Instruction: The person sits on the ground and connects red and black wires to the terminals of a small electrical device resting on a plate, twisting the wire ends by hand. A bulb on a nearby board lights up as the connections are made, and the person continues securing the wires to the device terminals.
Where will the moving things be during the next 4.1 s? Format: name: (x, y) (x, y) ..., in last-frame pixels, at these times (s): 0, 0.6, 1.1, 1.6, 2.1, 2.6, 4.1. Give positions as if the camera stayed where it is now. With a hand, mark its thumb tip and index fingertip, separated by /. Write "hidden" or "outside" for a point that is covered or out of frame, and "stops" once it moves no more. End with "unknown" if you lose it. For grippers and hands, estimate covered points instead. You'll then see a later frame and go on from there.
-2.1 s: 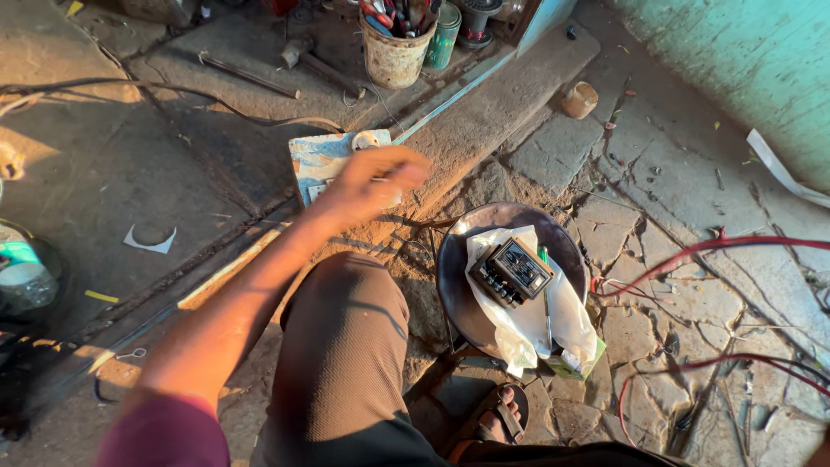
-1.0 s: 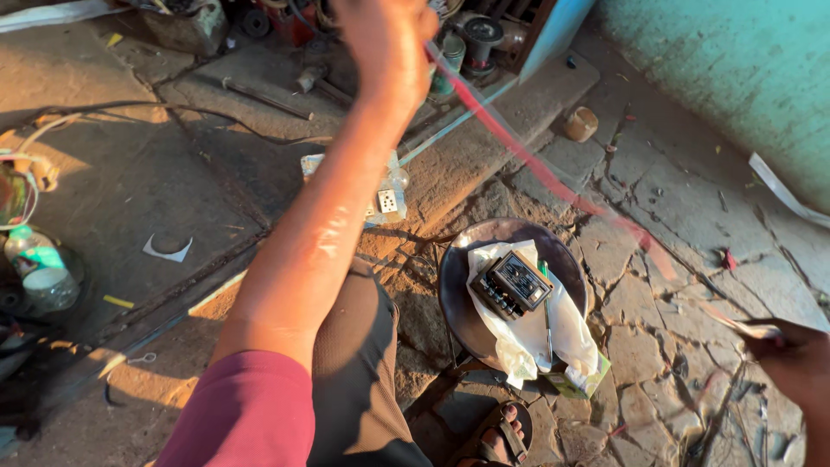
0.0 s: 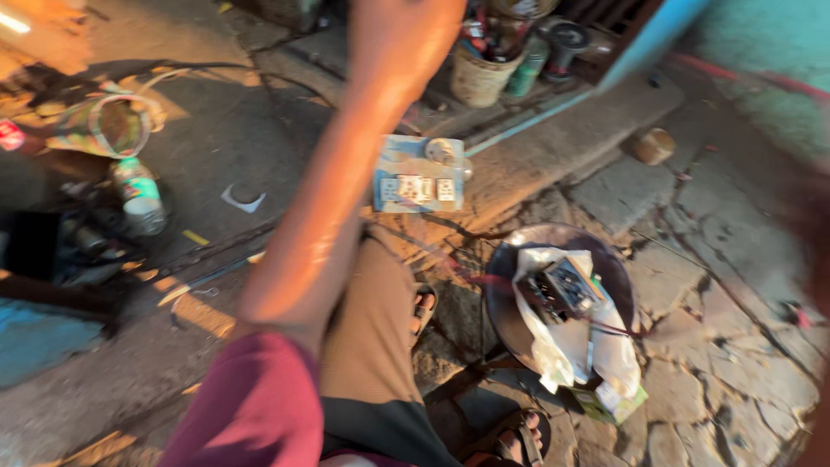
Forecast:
red and grey twisted test wire: (473, 276) (382, 276) (331, 186) (333, 200) (331, 223) (338, 223) (344, 224)
left hand: outside (351, 16)/(356, 26) (403, 87)/(395, 90) (428, 115)/(419, 114) (429, 112)/(418, 107) (429, 108)/(420, 105) (438, 105)/(429, 101)
right hand: (770, 189)/(763, 181) (491, 159)/(488, 154) (465, 194)/(466, 208) (470, 196)/(470, 201) (473, 195)/(474, 198) (474, 195)/(474, 197) (469, 219)/(475, 205)

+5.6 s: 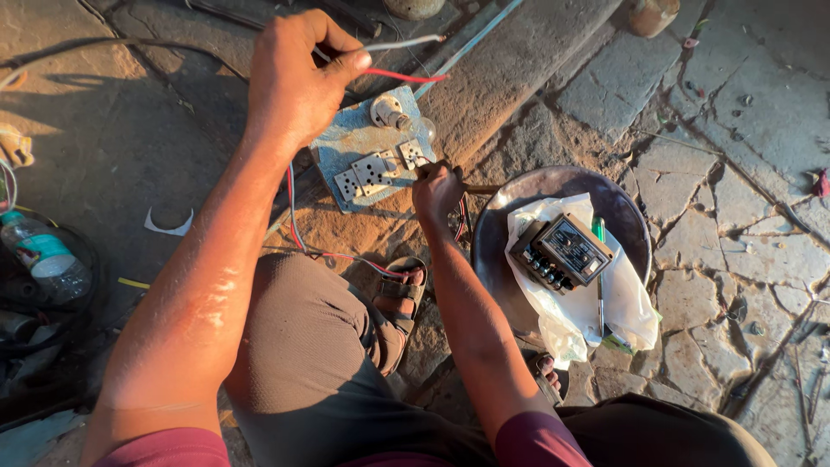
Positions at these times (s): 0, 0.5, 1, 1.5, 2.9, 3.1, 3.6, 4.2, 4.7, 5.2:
red and grey twisted test wire: (303, 248) (294, 234) (299, 232) (302, 237) (387, 272) (416, 254) (418, 242) (418, 244) stops
left hand: (367, 56)/(352, 53) (367, 60)/(353, 58) (385, 60)/(370, 57) (389, 61)/(376, 56) (515, 312)/(491, 310) (503, 333)/(492, 331) (499, 327)/(488, 323) (491, 328)/(481, 324) (500, 329)/(490, 325) (504, 333)/(493, 327)
right hand: (418, 156)/(420, 158) (412, 152)/(412, 144) (413, 148)/(430, 139) (425, 161)/(429, 138) (558, 351)/(556, 344) (562, 351)/(558, 350) (527, 335)/(530, 333) (523, 333)/(527, 330) (524, 333)/(526, 333) (529, 338)/(532, 337)

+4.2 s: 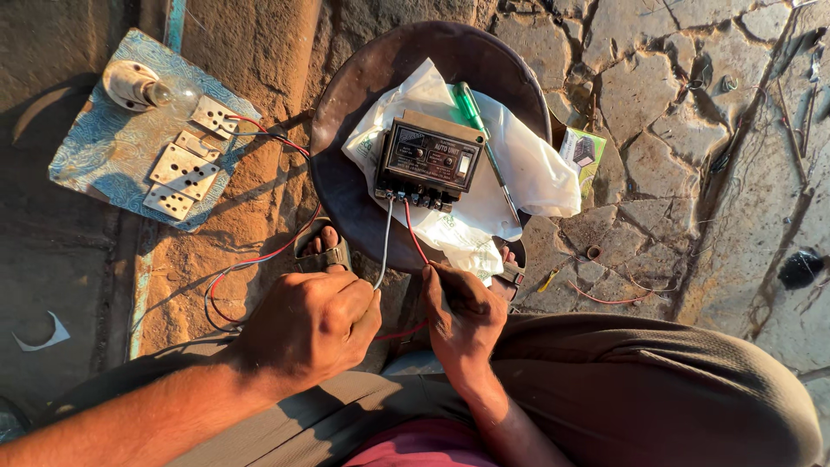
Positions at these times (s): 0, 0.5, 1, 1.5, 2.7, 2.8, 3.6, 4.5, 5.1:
red and grey twisted test wire: (236, 266) (234, 270) (242, 268) (241, 268) (236, 272) (238, 270) (239, 270) (241, 273) (250, 278)
left hand: (367, 313)/(351, 320) (374, 313)/(355, 320) (388, 308)/(365, 314) (386, 315)/(369, 316) (392, 309)/(370, 313) (390, 307)/(371, 312) (384, 304)/(366, 310) (383, 303)/(360, 310) (386, 295)/(363, 307)
right hand: (428, 273)/(433, 267) (428, 275)/(432, 271) (438, 275)/(442, 270) (434, 277)/(439, 272) (439, 274)/(445, 269) (439, 273)/(444, 268) (437, 273)/(441, 275) (443, 271)/(447, 277) (453, 215)/(461, 187)

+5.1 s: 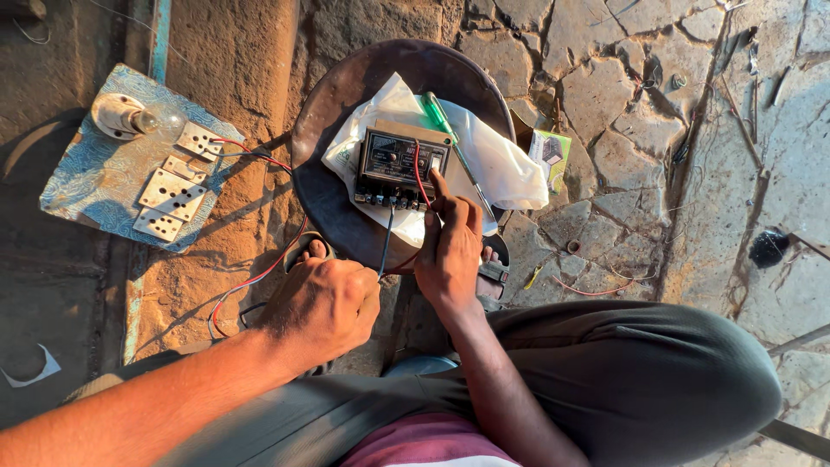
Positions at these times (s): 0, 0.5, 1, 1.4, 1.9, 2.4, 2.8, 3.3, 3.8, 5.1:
right hand: (432, 215)/(436, 187) (443, 213)/(448, 205) (422, 266)/(432, 272) (418, 266)/(430, 271) (418, 266)/(429, 269) (423, 265)/(434, 272) (423, 268)/(436, 272) (423, 268)/(436, 273) (420, 267)/(435, 271) (422, 262)/(426, 259)

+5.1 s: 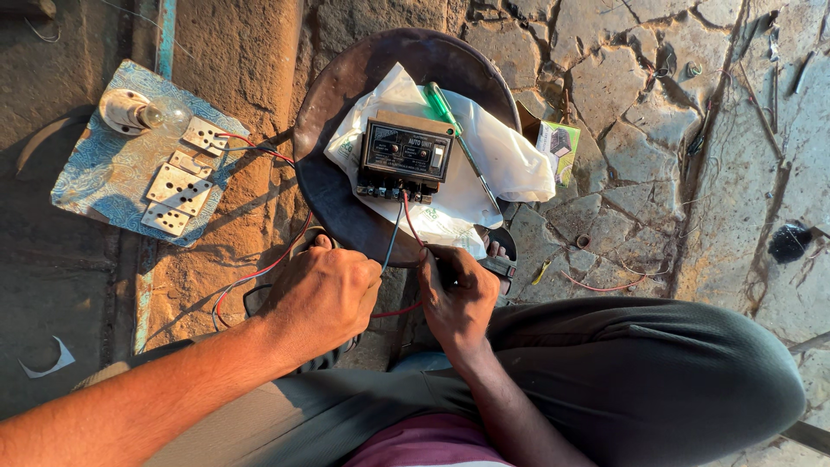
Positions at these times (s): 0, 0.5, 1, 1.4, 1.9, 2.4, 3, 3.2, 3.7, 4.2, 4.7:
red and grey twisted test wire: (240, 282) (242, 279) (242, 281) (242, 281) (242, 281) (244, 283) (243, 283) (242, 291) (390, 299) (341, 322) (341, 317)
left hand: (371, 280)/(352, 296) (358, 285)/(348, 297) (358, 284)/(349, 294) (358, 283)/(350, 295) (358, 286)/(346, 297) (366, 282)/(347, 300) (361, 284)/(349, 292) (330, 292)/(325, 289) (341, 257)/(347, 237) (346, 229)/(356, 217) (342, 209)/(360, 196)

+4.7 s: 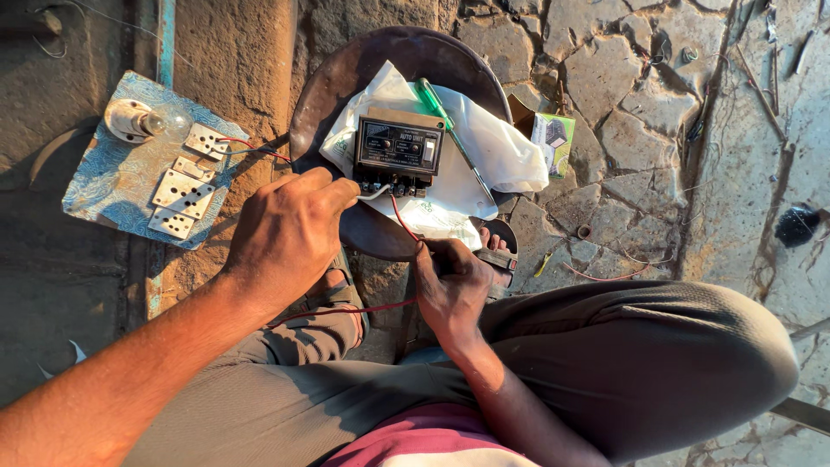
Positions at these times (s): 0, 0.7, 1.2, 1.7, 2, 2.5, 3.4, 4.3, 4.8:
left hand: (336, 204)/(354, 191) (351, 183)/(356, 185) (352, 188)/(355, 182) (353, 190)/(354, 184) (353, 201)/(354, 185) (354, 194)/(356, 183) (358, 215)/(368, 190) (355, 229)/(373, 191) (359, 227)/(371, 188)

